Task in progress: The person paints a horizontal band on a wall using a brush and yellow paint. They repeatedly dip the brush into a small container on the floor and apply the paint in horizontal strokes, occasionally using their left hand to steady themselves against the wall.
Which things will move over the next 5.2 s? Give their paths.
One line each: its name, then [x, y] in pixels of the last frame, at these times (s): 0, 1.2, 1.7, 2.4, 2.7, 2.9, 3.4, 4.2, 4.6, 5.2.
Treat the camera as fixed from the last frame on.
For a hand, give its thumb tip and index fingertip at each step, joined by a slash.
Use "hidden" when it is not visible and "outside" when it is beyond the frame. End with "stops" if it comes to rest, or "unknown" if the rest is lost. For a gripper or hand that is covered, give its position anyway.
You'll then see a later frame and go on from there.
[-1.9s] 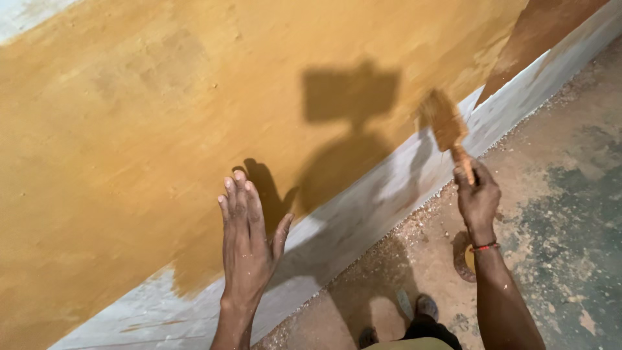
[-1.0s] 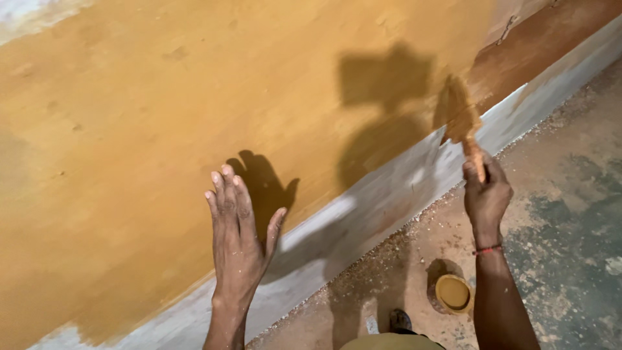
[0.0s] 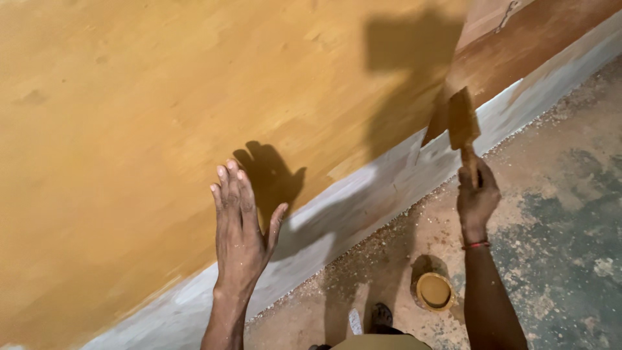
paint-covered flat brush: [466, 136] [434, 146] [435, 156] [348, 222] [455, 150] [519, 118] [326, 211] [292, 243] [291, 223] [221, 290]
left hand: [283, 208]/[238, 174] [312, 201]/[273, 164] [321, 196]/[286, 160] [324, 202]/[289, 165] [316, 206]/[279, 171] [311, 206]/[270, 171] [272, 217]/[222, 192] [166, 275]/[69, 269] [98, 329]/outside [104, 335]/outside
right hand: [464, 168]/[471, 158] [441, 178]/[446, 165] [449, 190]/[450, 178] [395, 247]/[389, 236] [464, 190]/[464, 181] [512, 158]/[521, 147] [375, 243]/[367, 217] [315, 277]/[310, 251] [318, 275]/[317, 252] [260, 325]/[258, 299]

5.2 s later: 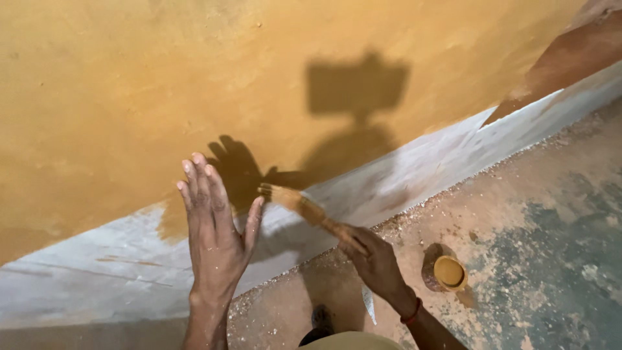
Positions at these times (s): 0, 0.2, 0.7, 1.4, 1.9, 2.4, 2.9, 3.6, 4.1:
paint-covered flat brush: [313, 213] [346, 203] [377, 203] [130, 268] [254, 228] [136, 274] [177, 251] [275, 244] [100, 314]
left hand: [260, 204]/[207, 172] [260, 218]/[206, 190] [207, 241]/[151, 215] outside outside outside outside outside outside
right hand: [347, 244]/[345, 224] [365, 252]/[366, 222] [385, 247]/[385, 229] [167, 305]/[167, 280] [250, 277]/[269, 257] [154, 312]/[162, 285] [188, 297]/[199, 273] [261, 281]/[276, 271] [137, 342]/[139, 330]

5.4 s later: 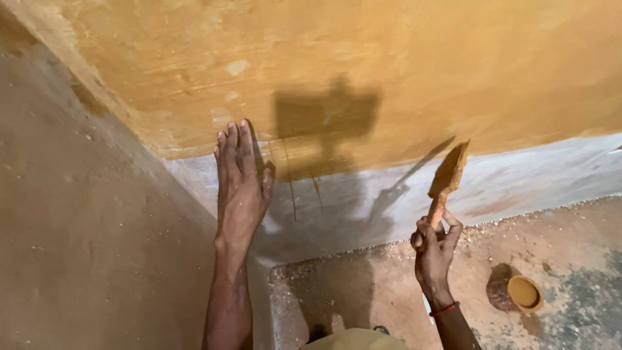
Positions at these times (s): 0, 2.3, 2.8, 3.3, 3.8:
paint-covered flat brush: [444, 190] [480, 165] [403, 186] [565, 147] [498, 163]
left hand: [268, 167]/[241, 124] [355, 156]/[347, 116] [379, 153]/[375, 112] [400, 167]/[386, 120] [421, 164]/[409, 112]
right hand: [416, 223]/[432, 210] [499, 193]/[487, 187] [442, 211]/[439, 197] [549, 184]/[558, 178] [509, 201]/[512, 188]

